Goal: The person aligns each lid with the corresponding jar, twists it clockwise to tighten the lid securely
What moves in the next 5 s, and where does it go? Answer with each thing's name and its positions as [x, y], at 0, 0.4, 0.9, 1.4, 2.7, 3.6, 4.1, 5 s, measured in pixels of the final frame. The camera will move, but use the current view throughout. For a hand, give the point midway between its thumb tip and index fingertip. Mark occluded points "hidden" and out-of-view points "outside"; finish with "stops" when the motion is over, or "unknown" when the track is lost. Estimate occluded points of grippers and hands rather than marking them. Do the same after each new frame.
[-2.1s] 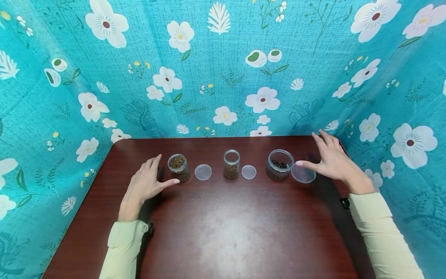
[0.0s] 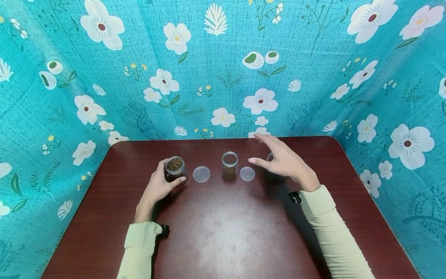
right hand: [256, 148] [240, 154] [214, 167] [201, 181] [200, 174] [200, 177] [198, 180] [198, 183]

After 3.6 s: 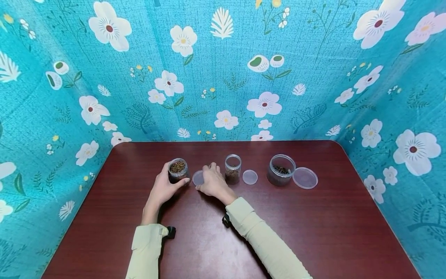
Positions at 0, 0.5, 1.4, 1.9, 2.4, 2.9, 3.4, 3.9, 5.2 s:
medium clear jar of brown spices: [178, 171] [178, 171] [179, 172] [181, 178] [193, 185] [207, 189] [217, 190] [226, 193] [233, 198]
medium clear round lid: [200, 178] [198, 180] [198, 182] [200, 190] [212, 202] [232, 210] [245, 206] [251, 204] [252, 203]
left hand: [185, 170] [185, 170] [186, 171] [188, 176] [202, 184] [216, 188] [226, 189] [235, 194] [242, 198]
right hand: [203, 179] [201, 182] [201, 185] [204, 194] [217, 203] [235, 210] [249, 206] [254, 205] [256, 204]

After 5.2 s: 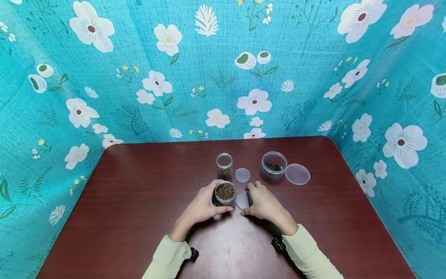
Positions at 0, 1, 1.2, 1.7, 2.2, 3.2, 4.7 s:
medium clear round lid: [244, 201] [244, 200] [244, 200] [242, 199] [238, 198] [238, 197] [234, 186]
right hand: [248, 202] [250, 201] [247, 198] [242, 198] [240, 199] [241, 198] [233, 188]

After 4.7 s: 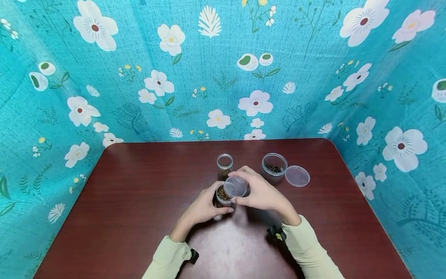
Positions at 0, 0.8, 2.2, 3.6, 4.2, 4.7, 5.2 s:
medium clear round lid: [235, 187] [228, 193] stops
right hand: [234, 188] [226, 193] [225, 194] [227, 192] [226, 191] [226, 195] [227, 194]

